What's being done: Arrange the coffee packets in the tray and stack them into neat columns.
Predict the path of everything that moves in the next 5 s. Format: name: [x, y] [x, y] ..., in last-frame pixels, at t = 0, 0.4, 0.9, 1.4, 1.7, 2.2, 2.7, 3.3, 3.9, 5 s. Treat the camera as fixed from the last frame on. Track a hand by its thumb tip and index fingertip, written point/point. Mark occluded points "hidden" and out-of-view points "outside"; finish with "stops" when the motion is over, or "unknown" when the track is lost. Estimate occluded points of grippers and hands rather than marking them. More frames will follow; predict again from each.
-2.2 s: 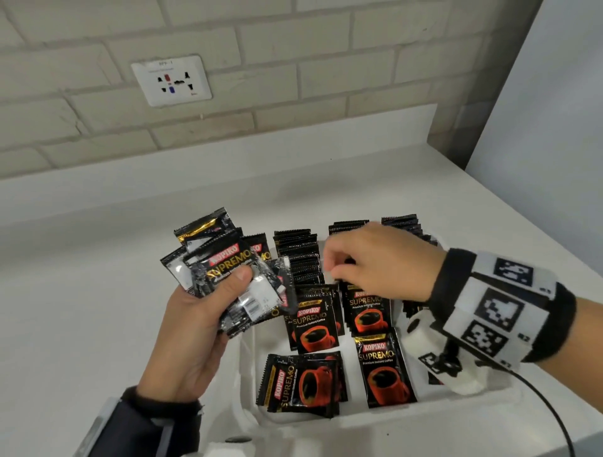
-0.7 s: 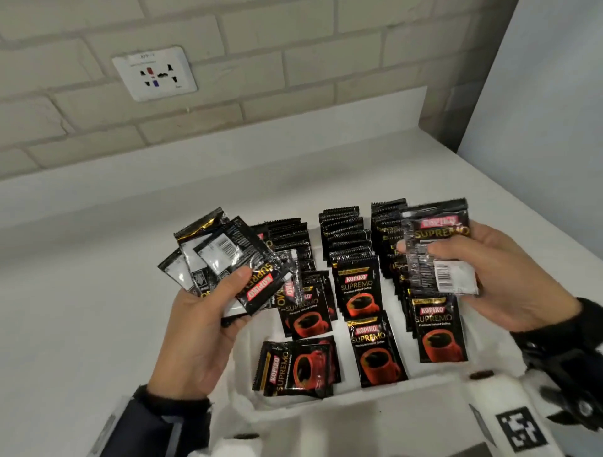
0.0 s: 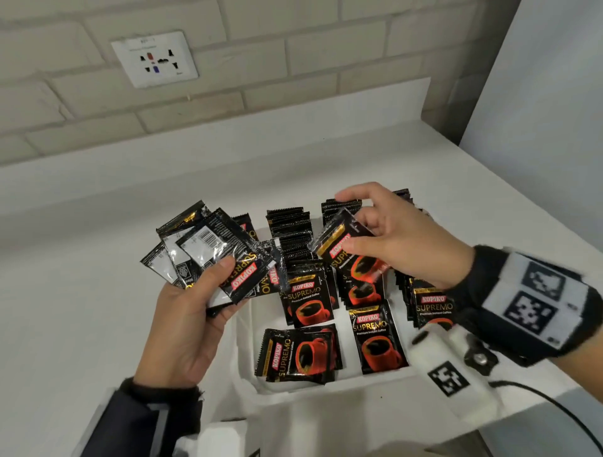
bunch of black coffee packets: [213, 258] [201, 253] [205, 251] [247, 242] [258, 238] [264, 246] [256, 241] [248, 252] [290, 279] [195, 236]
black Kopiko coffee packet: [349, 248] [308, 289] [303, 299] [308, 307] stops
black Kopiko coffee packet: [224, 254] [212, 249] [217, 248] [267, 244] [307, 216] [341, 196] [298, 265] [312, 280] [322, 275] [306, 229]
black Kopiko coffee packet: hidden hidden hidden hidden hidden [288, 232] [287, 226] [278, 242] hidden [225, 237]
left hand: [229, 261]/[231, 248] [216, 253]/[218, 242] [221, 258]/[223, 239] [278, 250]/[272, 239] [294, 250]/[300, 244] [286, 258]/[285, 240] [282, 252]/[298, 245] [262, 242]/[271, 250] [302, 258]/[320, 265] [200, 226]/[214, 221]
right hand: [334, 242]/[327, 205] [304, 279]/[308, 268] [297, 291]/[314, 274] [300, 233]/[314, 230] [307, 255]/[299, 238] [357, 225]/[337, 208] [317, 255]/[315, 234] [334, 267]/[332, 251] [355, 257]/[339, 250] [305, 232]/[296, 194]

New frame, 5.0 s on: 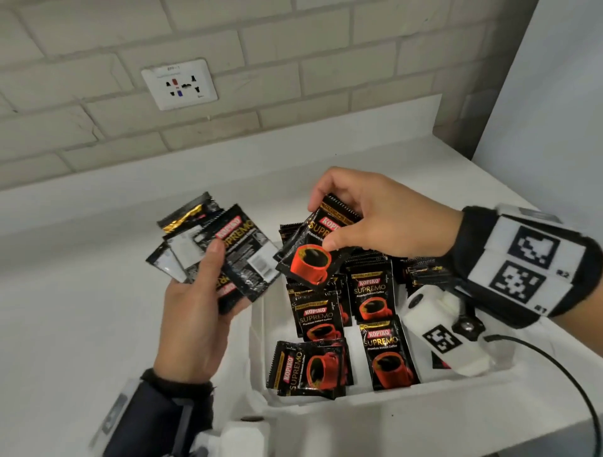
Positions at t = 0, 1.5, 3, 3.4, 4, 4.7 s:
bunch of black coffee packets: [213, 251] [264, 250] [257, 254] [261, 256] [280, 269] [228, 338]
black Kopiko coffee packet: [318, 245] [322, 309] stops
black Kopiko coffee packet: [240, 252] [304, 248] [401, 309] [385, 351] [382, 325] [382, 325]
black Kopiko coffee packet: hidden hidden [263, 261] [268, 265] [283, 276] [233, 343]
left hand: [218, 241]/[231, 236] [291, 248]/[294, 233] [271, 251]/[290, 248] [277, 254]/[296, 252] [280, 265]/[304, 261] [235, 338]/[249, 324]
right hand: [317, 247]/[308, 212] [324, 243]/[323, 220] [380, 302]/[367, 281] [372, 335]/[365, 315] [406, 300]/[392, 283] [460, 337]/[438, 330]

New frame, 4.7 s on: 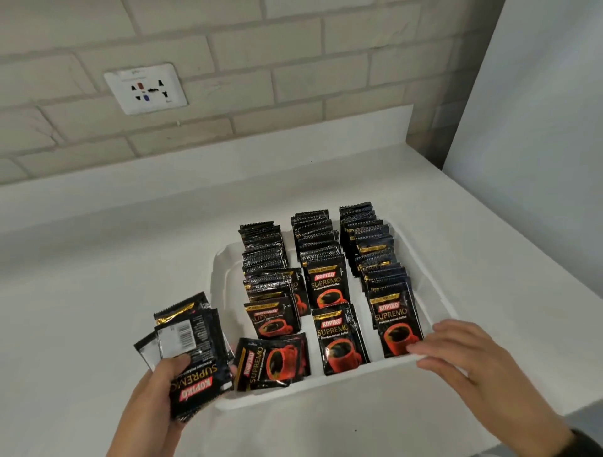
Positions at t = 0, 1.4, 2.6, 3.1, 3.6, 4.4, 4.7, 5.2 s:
bunch of black coffee packets: [188, 356] [287, 292] [284, 290] [272, 270] [146, 268] [180, 275] [188, 281] [247, 265]
black Kopiko coffee packet: [193, 362] [339, 299] [320, 309] [315, 295] [277, 273] [268, 310] [267, 311] hidden
left hand: [195, 357]/[213, 340] [297, 300]/[305, 274] [305, 305]/[314, 286] [307, 304]/[295, 267] [172, 280]/[180, 244] [212, 282]/[206, 263] [194, 281]/[205, 267] [260, 276]/[268, 257]
right hand: [417, 352]/[399, 344] [339, 307]/[330, 271] [335, 300]/[334, 310] [323, 291]/[318, 228] [280, 265]/[271, 252] [267, 286]/[250, 276] [258, 297]/[252, 271] [264, 285]/[270, 261]

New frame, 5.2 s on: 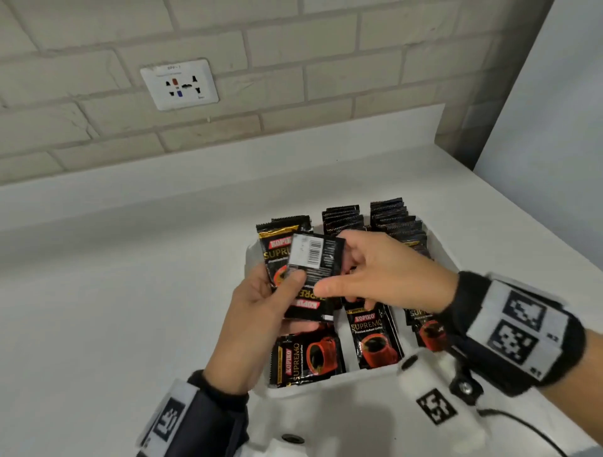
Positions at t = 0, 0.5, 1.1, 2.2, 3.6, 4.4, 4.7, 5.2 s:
bunch of black coffee packets: [290, 264] [331, 279] [357, 282] [407, 309] [386, 332] [383, 304] stops
black Kopiko coffee packet: [372, 337] [372, 337] [372, 337] [378, 344] [389, 346] hidden hidden hidden
left hand: [305, 276]/[310, 256] [329, 284]/[350, 284] [350, 300]/[363, 283] [359, 328]/[370, 327] [386, 331]/[365, 311] [357, 305]/[365, 286] [366, 305]/[368, 282] [370, 307]/[377, 282]
right hand: [310, 285]/[314, 260] [387, 266]/[379, 282] [419, 257]/[382, 234] [393, 304]/[384, 283] [373, 323]/[373, 329] [380, 301]/[364, 286] [377, 314]/[357, 299] [378, 317]/[356, 300]

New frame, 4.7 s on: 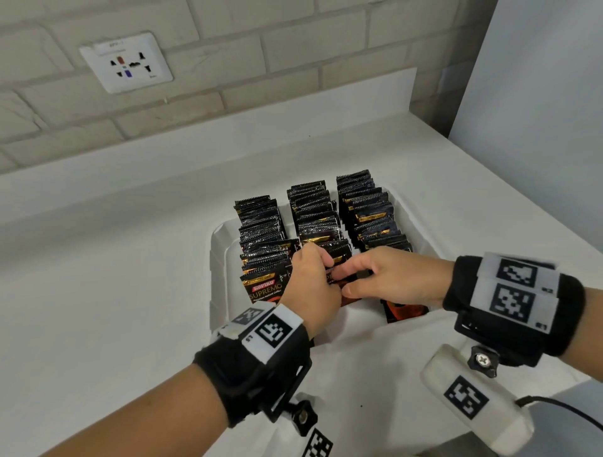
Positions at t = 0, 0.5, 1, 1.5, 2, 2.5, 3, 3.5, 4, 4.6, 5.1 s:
bunch of black coffee packets: [339, 278] [344, 279] [321, 288] stops
small stack of black coffee packets: [276, 347] [276, 347] [276, 347] [271, 343] [275, 339] [278, 338] [285, 336] [278, 332] [294, 250] [287, 260] [266, 272]
left hand: [332, 281]/[332, 258] [335, 282]/[341, 257] [283, 249]/[291, 232] [251, 323]/[258, 330] [268, 332]/[268, 310] [275, 341]/[270, 317] [279, 348]/[275, 310] [264, 326]/[274, 321] [297, 236]/[297, 217] [310, 260]/[312, 242] [277, 260]/[286, 242]
right hand: [340, 289]/[322, 275] [340, 292]/[321, 277] [347, 288]/[325, 283] [285, 337]/[282, 347] [292, 325]/[279, 325] [297, 322]/[282, 324] [410, 229]/[386, 221] [382, 254]/[368, 253] [291, 265]/[284, 215] [322, 258]/[314, 234] [331, 256]/[329, 223]

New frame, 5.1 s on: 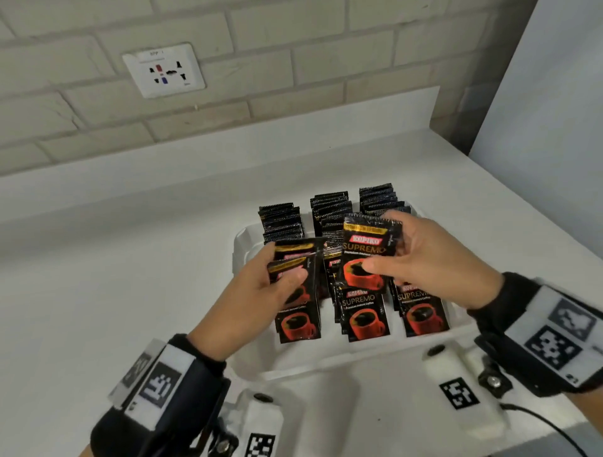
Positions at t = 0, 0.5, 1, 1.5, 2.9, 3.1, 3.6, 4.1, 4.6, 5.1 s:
small stack of black coffee packets: [294, 278] [291, 319] [295, 317] [285, 320] [285, 320] [285, 320] [285, 320] [285, 320] [285, 315] [285, 311]
black Kopiko coffee packet: [367, 253] [370, 312] [365, 308] [353, 309] [353, 309] [353, 309] [353, 309] [353, 309] [353, 309] hidden
column of black coffee packets: [283, 229] [283, 229] [283, 229] [283, 229] [283, 229] [283, 229] [274, 248] [277, 250] stops
left hand: [304, 267]/[313, 249] [291, 307]/[292, 292] [291, 302]/[284, 273] [285, 296]/[256, 259] [253, 234]/[282, 232] [251, 229]/[288, 232] [254, 231]/[297, 241] [248, 221]/[272, 215] [249, 198]/[273, 206] [249, 194]/[289, 207]
right hand: [357, 267]/[358, 234] [366, 303]/[374, 296] [356, 289]/[359, 268] [372, 268]/[367, 244] [407, 327]/[385, 338] [374, 300]/[349, 274] [292, 239]/[300, 216] [287, 211]/[298, 202] [269, 187]/[288, 200] [289, 184]/[293, 200]

